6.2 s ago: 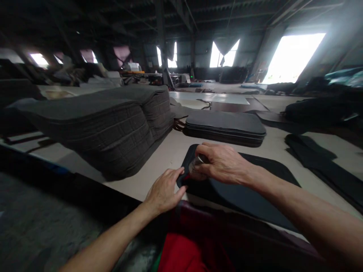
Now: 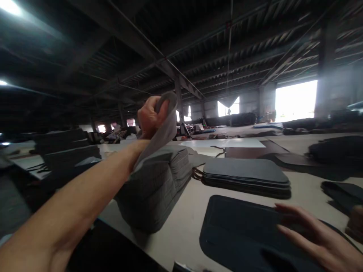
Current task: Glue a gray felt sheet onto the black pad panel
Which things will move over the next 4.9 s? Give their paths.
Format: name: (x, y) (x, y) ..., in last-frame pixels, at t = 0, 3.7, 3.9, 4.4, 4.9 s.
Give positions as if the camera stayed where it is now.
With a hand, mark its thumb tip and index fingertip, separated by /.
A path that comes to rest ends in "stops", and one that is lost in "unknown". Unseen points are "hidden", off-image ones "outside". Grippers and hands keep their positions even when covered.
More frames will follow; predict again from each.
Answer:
gray felt sheet: (161, 132) (256, 233) (259, 238) (263, 242) (258, 238)
left hand: (167, 100)/(166, 103) (209, 208)/(204, 208) (210, 212)/(205, 212) (212, 216)/(206, 217) unknown
right hand: (277, 224)/(271, 205) outside outside outside outside

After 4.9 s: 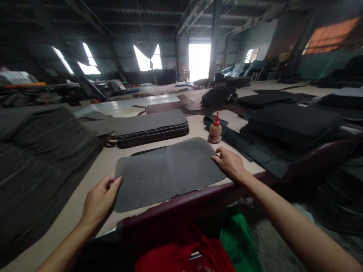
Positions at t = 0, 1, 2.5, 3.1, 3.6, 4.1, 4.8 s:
right hand: (213, 156)/(218, 153) (214, 159)/(219, 158) (220, 163)/(216, 163) (202, 139)/(201, 135) (196, 139)/(198, 137) unknown

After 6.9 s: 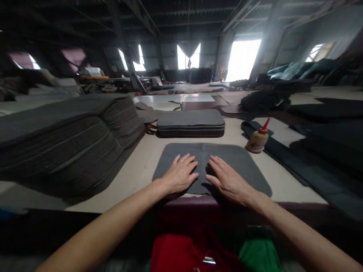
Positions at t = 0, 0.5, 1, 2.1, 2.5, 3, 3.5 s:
gray felt sheet: (205, 168) (205, 168) (205, 168) (205, 168) (205, 168) (203, 167) (192, 77)
black pad panel: hidden hidden hidden hidden hidden (202, 189) (192, 105)
left hand: (195, 173)/(196, 162) (182, 170)/(178, 167) (206, 154)/(208, 150) (180, 147)/(173, 141) (176, 196)/(181, 171) (146, 189)/(164, 183) (151, 86)/(155, 87)
right hand: (208, 178)/(210, 163) (219, 181)/(218, 167) (205, 149)/(203, 147) (246, 164)/(250, 158) (243, 207)/(237, 177) (262, 191)/(248, 185) unknown

